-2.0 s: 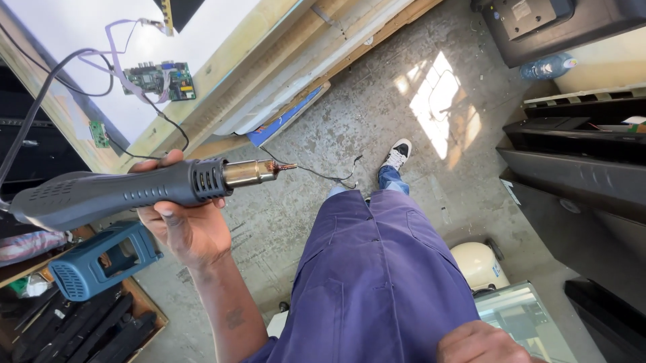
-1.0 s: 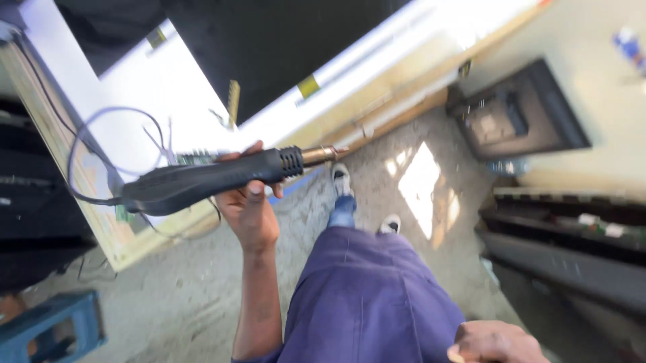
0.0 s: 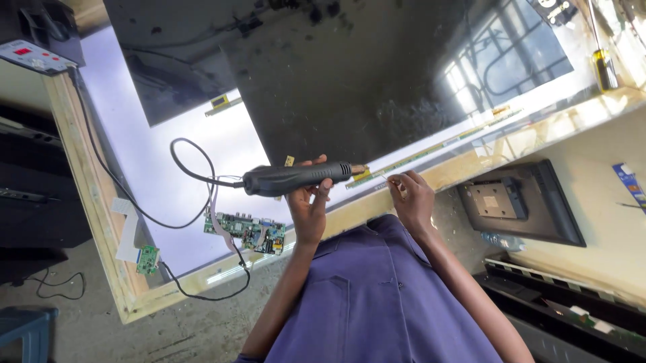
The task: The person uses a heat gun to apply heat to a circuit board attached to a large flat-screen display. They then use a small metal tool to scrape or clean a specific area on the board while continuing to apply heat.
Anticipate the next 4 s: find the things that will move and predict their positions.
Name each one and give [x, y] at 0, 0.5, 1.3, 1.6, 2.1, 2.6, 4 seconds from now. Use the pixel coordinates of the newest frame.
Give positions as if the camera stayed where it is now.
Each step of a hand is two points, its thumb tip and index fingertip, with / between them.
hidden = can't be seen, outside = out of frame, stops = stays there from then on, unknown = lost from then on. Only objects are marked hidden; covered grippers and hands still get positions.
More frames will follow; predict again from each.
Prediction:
black heat gun: [301, 176] [310, 156] [308, 153] [308, 152] [310, 153] [318, 154] [317, 154]
small thin metal tool: [386, 177] [377, 169] [377, 167] [377, 167] [375, 169] stops
left hand: [327, 179]/[313, 163] [335, 160]/[321, 144] [334, 156]/[321, 140] [334, 155]/[321, 140] [335, 157]/[323, 141] [342, 159]/[332, 143] [342, 159]/[331, 144]
right hand: [388, 183]/[389, 181] [382, 173]/[382, 172] [381, 171]/[381, 170] [382, 172]/[382, 170] [383, 174]/[380, 174] stops

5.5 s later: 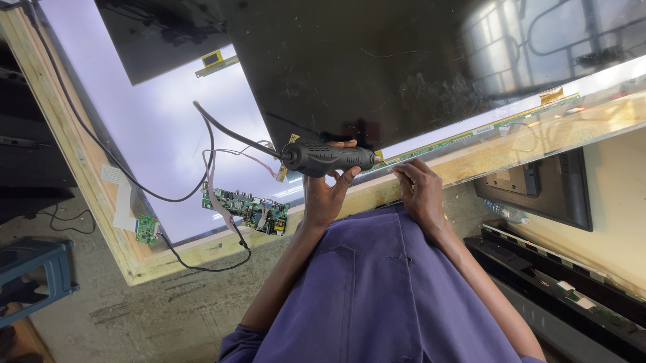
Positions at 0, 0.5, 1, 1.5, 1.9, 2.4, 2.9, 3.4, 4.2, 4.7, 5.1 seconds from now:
black heat gun: [327, 157] [320, 125] [380, 30] [375, 45] [346, 54] [367, 81] [379, 85] [383, 85] stops
small thin metal tool: [390, 167] [390, 165] [387, 155] [386, 148] [386, 151] [389, 153] hidden hidden hidden hidden hidden
left hand: [357, 165]/[345, 145] [353, 137]/[342, 113] [401, 55]/[399, 34] [395, 77]/[400, 67] [370, 93]/[373, 70] [381, 121]/[379, 114] [383, 121]/[373, 113] [383, 123]/[376, 112] [382, 122]/[372, 114] stops
right hand: [395, 172]/[391, 171] [397, 171]/[394, 170] [398, 162]/[393, 161] [395, 155]/[393, 156] stops

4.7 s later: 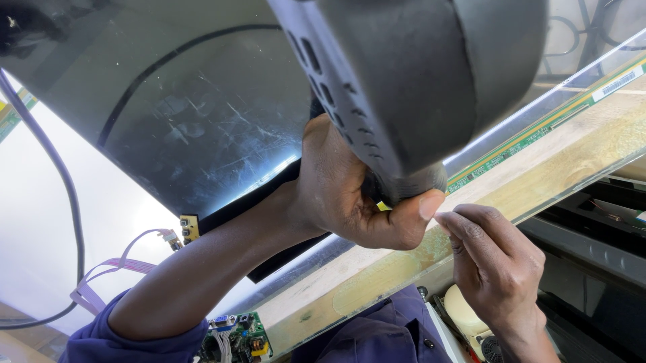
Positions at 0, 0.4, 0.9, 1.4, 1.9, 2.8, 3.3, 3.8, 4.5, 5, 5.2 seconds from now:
black heat gun: [412, 86] [416, 85] [418, 85] [420, 86] [394, 83] [406, 92] [409, 90] [412, 92] [415, 93] stops
left hand: [427, 191]/[394, 174] [431, 192]/[390, 180] [431, 190]/[392, 177] [431, 192]/[394, 172] [430, 189]/[383, 173] [430, 189]/[382, 141] [427, 189]/[382, 134] [426, 188]/[386, 127] stops
right hand: [456, 225]/[443, 218] [451, 220]/[443, 216] [453, 222]/[442, 218] [449, 223]/[441, 220] [451, 220]/[439, 218] [446, 225]/[431, 220] [442, 223]/[437, 227] [439, 224]/[433, 222] [440, 225]/[434, 225] [436, 227]/[431, 225] [435, 228]/[431, 226]

